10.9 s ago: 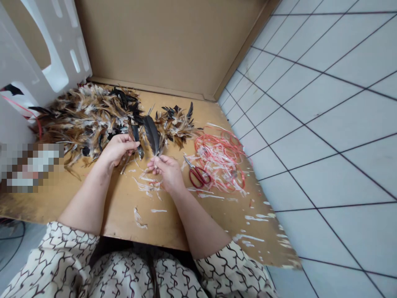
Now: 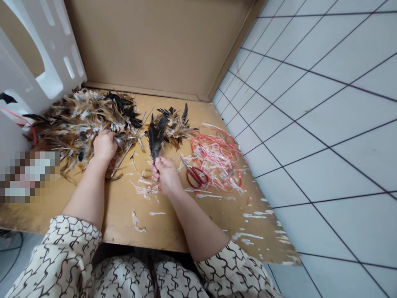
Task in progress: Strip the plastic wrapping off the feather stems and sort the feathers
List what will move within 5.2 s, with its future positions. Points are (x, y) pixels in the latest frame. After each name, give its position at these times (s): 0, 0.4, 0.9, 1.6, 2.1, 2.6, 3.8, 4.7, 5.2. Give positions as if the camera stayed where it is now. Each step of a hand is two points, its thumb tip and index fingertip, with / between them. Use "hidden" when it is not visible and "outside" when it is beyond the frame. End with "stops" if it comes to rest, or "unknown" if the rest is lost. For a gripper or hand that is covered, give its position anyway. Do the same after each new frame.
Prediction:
broad black feather: hidden hidden hidden hidden hidden hidden (118, 146) (137, 132) (136, 134)
left hand: (112, 140)/(118, 138) (103, 121)/(106, 128) (115, 139)/(113, 143) (119, 150)/(124, 151) (119, 149)/(126, 149) (120, 149)/(123, 152) (110, 135)/(115, 134) (155, 146)/(145, 148) (157, 144)/(148, 145)

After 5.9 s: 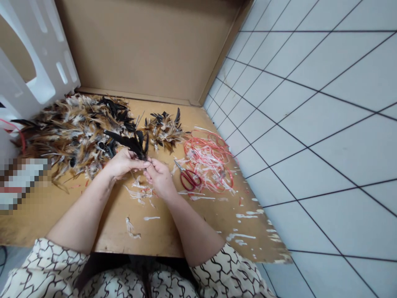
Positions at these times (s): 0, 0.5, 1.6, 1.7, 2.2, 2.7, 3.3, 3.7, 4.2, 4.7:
bunch of dark feathers: (135, 145) (136, 149) (127, 146) (126, 145) (132, 142) (140, 156) (122, 147) (130, 140) (120, 147) (113, 155)
left hand: (152, 167)/(147, 161) (163, 163)/(157, 159) (155, 156)/(147, 162) (154, 156)/(145, 162) (155, 163)/(146, 163) (163, 170)/(159, 166) (153, 159)/(146, 156) (155, 163)/(148, 161) (151, 161)/(157, 162) (141, 164)/(146, 166)
right hand: (143, 159)/(142, 168) (159, 153)/(156, 154) (151, 155)/(147, 161) (150, 156)/(147, 164) (147, 157)/(147, 168) (166, 148)/(156, 153) (148, 158)/(145, 158) (149, 158)/(154, 170) (152, 162)/(152, 170) (150, 162)/(149, 170)

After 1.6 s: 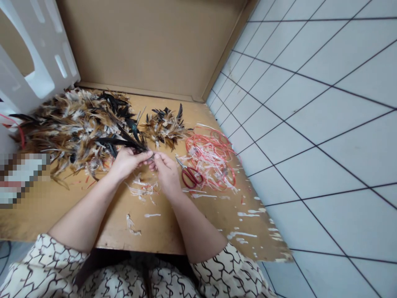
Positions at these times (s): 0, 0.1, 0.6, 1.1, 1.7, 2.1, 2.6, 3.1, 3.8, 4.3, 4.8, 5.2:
bunch of dark feathers: (128, 142) (126, 141) (133, 138) (141, 153) (123, 143) (131, 137) (121, 144) (114, 152) (113, 155) (118, 154) (132, 168) (133, 167)
thin white plastic strip: hidden hidden hidden hidden hidden hidden hidden hidden (141, 191) (142, 173) (151, 163) (155, 157)
left hand: (157, 153)/(149, 159) (155, 153)/(146, 159) (157, 160)/(148, 160) (165, 168)/(160, 164) (155, 156)/(148, 153) (157, 161)/(149, 158) (152, 158)/(159, 160) (142, 161)/(147, 163) (137, 143)/(139, 150) (143, 147)/(145, 154) (160, 157)/(153, 166) (157, 157)/(152, 166)
right hand: (152, 152)/(148, 158) (151, 153)/(148, 161) (149, 154)/(149, 165) (168, 145)/(157, 150) (150, 155)/(146, 155) (150, 155)/(155, 167) (154, 159)/(153, 167) (151, 159)/(150, 167) (153, 190)/(149, 194) (147, 173)/(152, 176) (153, 160)/(157, 161) (155, 156)/(158, 159)

